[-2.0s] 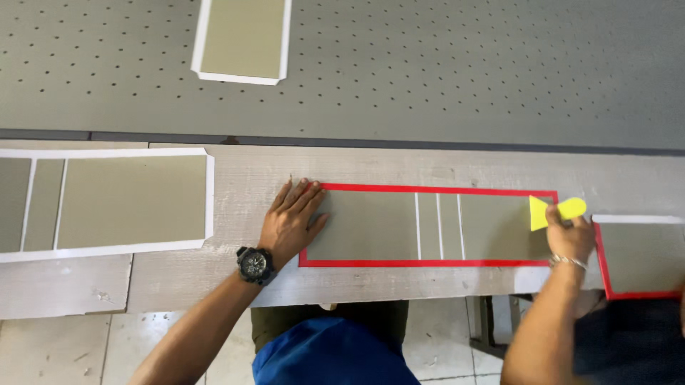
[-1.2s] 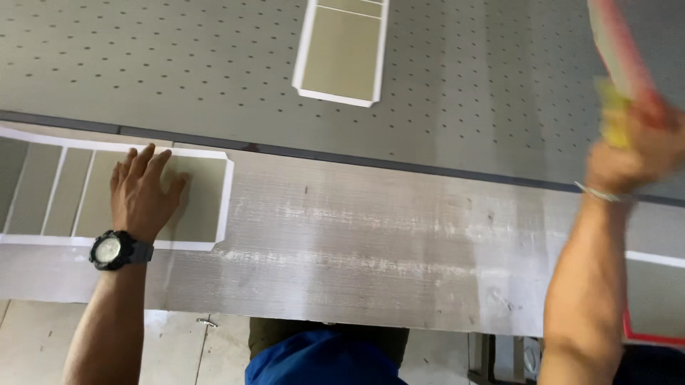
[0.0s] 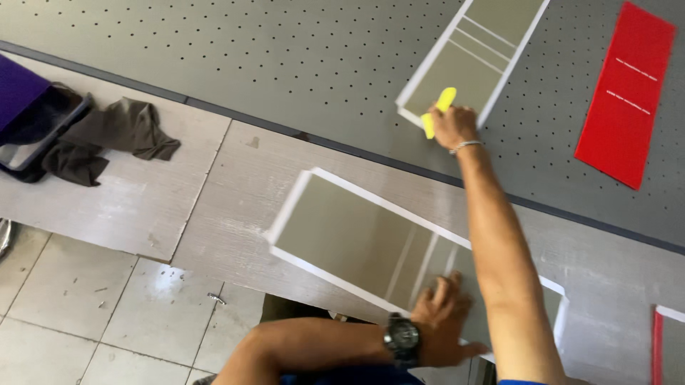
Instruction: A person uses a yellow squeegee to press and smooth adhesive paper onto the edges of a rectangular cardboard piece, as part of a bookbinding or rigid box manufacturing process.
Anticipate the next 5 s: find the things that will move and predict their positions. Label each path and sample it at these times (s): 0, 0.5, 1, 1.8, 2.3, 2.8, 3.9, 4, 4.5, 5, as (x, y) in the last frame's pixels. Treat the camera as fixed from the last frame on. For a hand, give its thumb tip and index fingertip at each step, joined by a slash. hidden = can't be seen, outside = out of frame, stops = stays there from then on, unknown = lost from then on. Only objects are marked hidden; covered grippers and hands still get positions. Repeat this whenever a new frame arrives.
yellow squeegee: (438, 111) (415, 125) (411, 148) (290, 158) (278, 209) (547, 301) (604, 320) (606, 312) (547, 309) (606, 293)
grey cardboard cover with red paper: (420, 267) (442, 289) (442, 289) (442, 289) (442, 289) (452, 278) (431, 276) (434, 276) (431, 272) (438, 270)
grey cardboard cover with white flaps: (479, 45) (428, 111) (421, 128) (143, 139) (132, 148) (180, 175) stops
left hand: (490, 358)/(471, 298) (334, 189)/(320, 182) (339, 151)/(319, 150) outside outside unknown
right hand: (425, 111)/(437, 125) (401, 127)/(408, 137) (404, 147)/(405, 151) (283, 160)/(278, 145) (276, 223)/(276, 208) (538, 307)/(551, 301) (591, 320)/(598, 317) (591, 313)/(598, 309) (540, 328)/(546, 312) (585, 291)/(590, 283)

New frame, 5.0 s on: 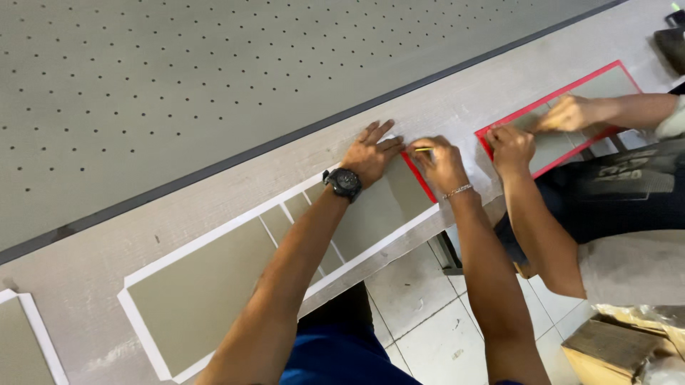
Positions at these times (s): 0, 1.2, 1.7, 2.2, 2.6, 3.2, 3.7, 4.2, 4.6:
yellow squeegee: (423, 150) (382, 146) (408, 127) (341, 189) (314, 168) (374, 141) (283, 207) (244, 213) (243, 229)
grey cardboard cover with red paper: (287, 246) (284, 244) (282, 250) (273, 260) (267, 256) (277, 247) (259, 261) (242, 276) (241, 273)
left hand: (404, 152)/(414, 146) (367, 201)/(341, 176) (356, 227)/(337, 184) (331, 232)/(311, 195) (301, 232)/(269, 203) (293, 252)/(266, 216) (290, 249)/(267, 224) (237, 267)/(204, 240) (229, 281)/(204, 249)
right hand: (412, 159)/(409, 151) (389, 157)/(383, 152) (468, 118)/(444, 106) (358, 203)/(337, 194) (314, 177)/(305, 177) (376, 152)/(370, 146) (298, 213)/(282, 214) (263, 217)/(245, 221) (265, 228)/(238, 234)

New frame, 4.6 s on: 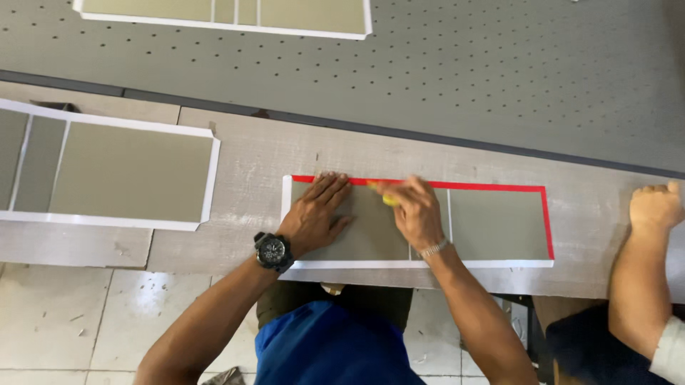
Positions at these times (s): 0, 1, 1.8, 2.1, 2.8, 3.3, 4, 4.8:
yellow squeegee: (385, 195) (336, 170) (561, 241) (580, 283) (540, 263) (529, 214) (530, 249) (522, 228)
grey cardboard cover with red paper: (423, 222) (420, 225) (413, 228) (410, 230) (384, 228) (387, 241) (371, 260) (374, 263)
left hand: (352, 227)/(353, 191) (305, 201)/(314, 185) (435, 241)/(426, 191) (446, 218)/(432, 190) (408, 313)/(406, 309) (421, 259)/(433, 236) (485, 223)/(509, 195) (490, 228)/(511, 200)
right hand: (400, 205)/(382, 196) (336, 183)/(337, 175) (562, 240)/(565, 253) (582, 282)/(582, 285) (531, 269)/(533, 267) (526, 217)/(534, 221) (529, 253)/(536, 251) (526, 229)/(533, 236)

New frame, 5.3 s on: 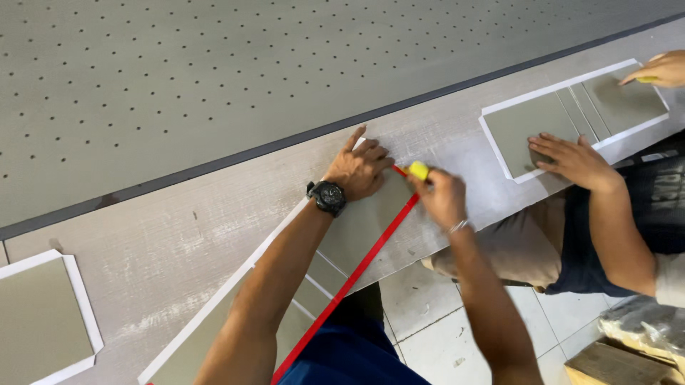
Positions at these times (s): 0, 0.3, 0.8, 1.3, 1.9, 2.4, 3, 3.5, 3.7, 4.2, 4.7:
yellow squeegee: (416, 171) (384, 202) (400, 149) (357, 262) (429, 162) (390, 152) (394, 209) (413, 189) (426, 154) (357, 182) (336, 167)
grey cardboard cover with red paper: (303, 287) (301, 285) (301, 284) (285, 282) (249, 250) (256, 242) (254, 248) (253, 242) (278, 238) (288, 236) (296, 234)
left hand: (390, 176)/(396, 166) (382, 162)/(383, 162) (371, 152)/(375, 151) (372, 157)/(375, 158) (333, 197)/(313, 163) (353, 207)/(334, 186) (345, 217)/(339, 200) (342, 228)/(334, 202) (358, 215)/(350, 192) (358, 213)/(353, 193) (321, 219)/(298, 195)
right hand: (406, 184)/(414, 187) (392, 212)/(386, 204) (393, 162)/(393, 156) (368, 267)/(361, 262) (429, 165)/(430, 162) (392, 168)/(394, 163) (405, 217)/(393, 212) (411, 198)/(419, 203) (424, 166)/(424, 161) (364, 195)/(356, 192) (339, 178)/(333, 176)

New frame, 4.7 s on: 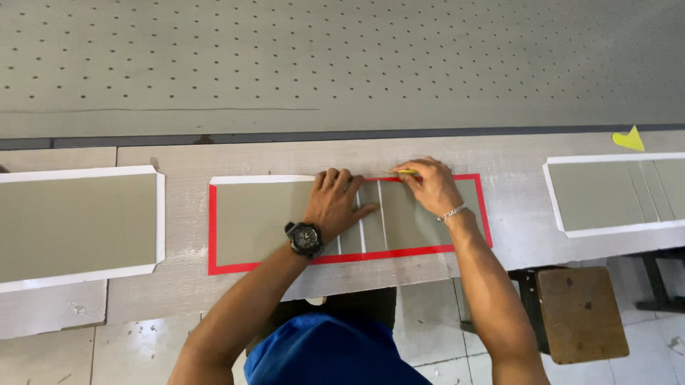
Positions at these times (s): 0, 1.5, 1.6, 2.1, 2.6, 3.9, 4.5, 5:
yellow squeegee: (405, 171) (376, 181) (383, 170) (363, 216) (412, 177) (291, 180) (514, 200) (533, 171)
grey cardboard cover with red paper: (351, 220) (336, 221) (339, 223) (377, 221) (374, 223) (369, 223) (375, 224) (404, 203)
left hand: (377, 213)/(363, 186) (319, 219)/(302, 180) (318, 218)/(304, 185) (356, 220)/(340, 191) (343, 233)/(336, 201) (272, 222)/(273, 203) (283, 227)/(272, 196) (193, 211)/(173, 194)
right hand: (404, 182)/(399, 178) (376, 193)/(375, 188) (378, 179)/(376, 173) (371, 223)/(356, 218) (413, 189)/(418, 187) (292, 191)/(298, 183) (508, 194)/(514, 202) (530, 158)/(529, 161)

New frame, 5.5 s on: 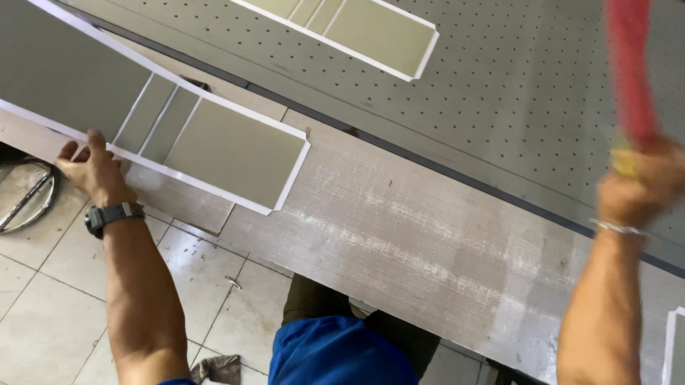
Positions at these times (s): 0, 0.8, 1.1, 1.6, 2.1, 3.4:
yellow squeegee: (611, 269) (530, 205) (512, 219) (496, 252) (634, 337) (581, 135)
grey cardboard cover with red paper: (536, 220) (642, 86) stops
grey cardboard cover with white flaps: (155, 118) (166, 107) (212, 80) (497, 79) (477, 186) (450, 253)
grey cardboard cover with white flaps: (326, 17) (326, 17) (326, 17) (326, 17) (326, 17) (580, 97)
left hand: (90, 134)/(71, 145) (65, 74)/(18, 89) (106, 40)/(37, 37) outside (404, 191)/(381, 170) (467, 91)/(448, 79)

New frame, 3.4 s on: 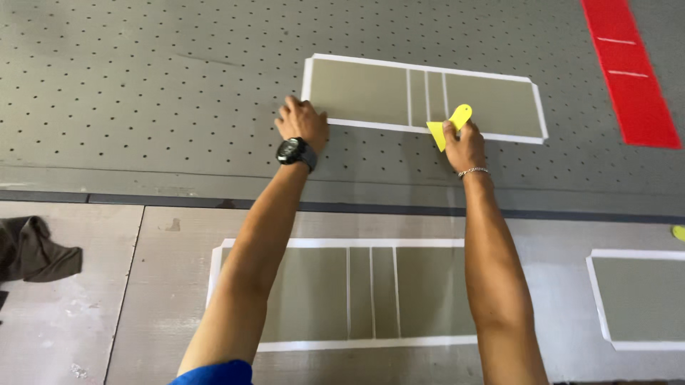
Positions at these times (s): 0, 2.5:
yellow squeegee: (448, 126) (570, 331)
grey cardboard cover with white flaps: (426, 98) (45, 261)
right hand: (441, 120)/(449, 123) (565, 331)/(565, 329)

